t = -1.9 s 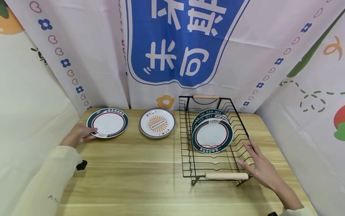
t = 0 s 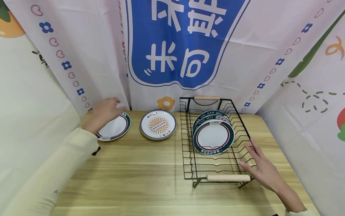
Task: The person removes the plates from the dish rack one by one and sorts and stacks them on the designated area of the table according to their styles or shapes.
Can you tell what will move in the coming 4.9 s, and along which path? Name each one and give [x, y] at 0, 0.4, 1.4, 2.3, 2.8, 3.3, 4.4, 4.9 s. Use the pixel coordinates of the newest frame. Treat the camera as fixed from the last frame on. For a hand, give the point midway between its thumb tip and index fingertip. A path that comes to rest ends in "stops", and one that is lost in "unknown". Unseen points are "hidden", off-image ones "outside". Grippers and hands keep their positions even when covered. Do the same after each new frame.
green-rimmed plate with red ring: [213, 137] [213, 137] [213, 137] [214, 137] [214, 136] [215, 131] [189, 113] [153, 109]
left hand: [118, 105] [152, 105] [203, 125] [202, 128] [202, 127] [202, 124] [170, 109] [133, 109]

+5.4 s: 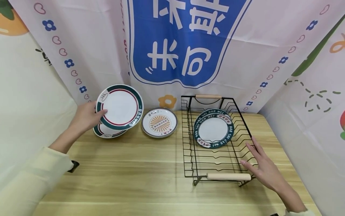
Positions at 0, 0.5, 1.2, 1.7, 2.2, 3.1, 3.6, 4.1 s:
green-rimmed plate with red ring: [120, 107] [105, 113] [102, 123] [105, 124] [109, 124] [113, 123] stops
left hand: [101, 109] [87, 119] [85, 129] [87, 130] [90, 130] [94, 132] [91, 123] [117, 105]

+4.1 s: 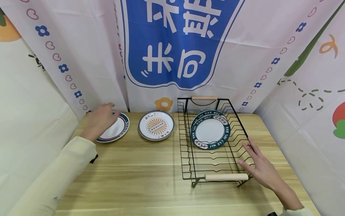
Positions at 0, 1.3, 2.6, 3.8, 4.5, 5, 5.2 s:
green-rimmed plate with white lettering: [210, 132] [210, 132] [211, 132] [205, 117] [168, 119] [145, 137] [140, 146]
left hand: [113, 109] [196, 121] [199, 123] [188, 113] [149, 118] [126, 136] [121, 144]

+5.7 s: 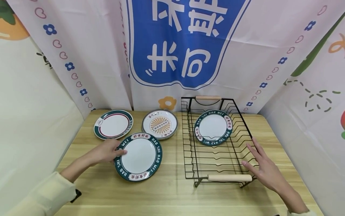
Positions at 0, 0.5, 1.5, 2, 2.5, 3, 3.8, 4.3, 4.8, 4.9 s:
green-rimmed plate with white lettering: [138, 157] [136, 162] [137, 164] stops
left hand: [121, 153] [119, 158] [118, 163] [116, 163] [125, 142] [152, 121] [192, 110] [200, 116] [203, 117] [204, 117]

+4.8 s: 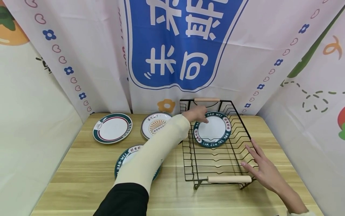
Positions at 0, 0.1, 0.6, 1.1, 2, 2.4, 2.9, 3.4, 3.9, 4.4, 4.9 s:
green-rimmed plate with white lettering: [212, 130] [212, 130] [212, 130] [213, 129] [207, 115] [190, 110] [159, 115] [136, 135] [128, 153] [130, 162] [133, 165]
left hand: [202, 119] [203, 119] [203, 117] [204, 118] [195, 107] [176, 104] [143, 110] [120, 130] [112, 150] [115, 156] [113, 162]

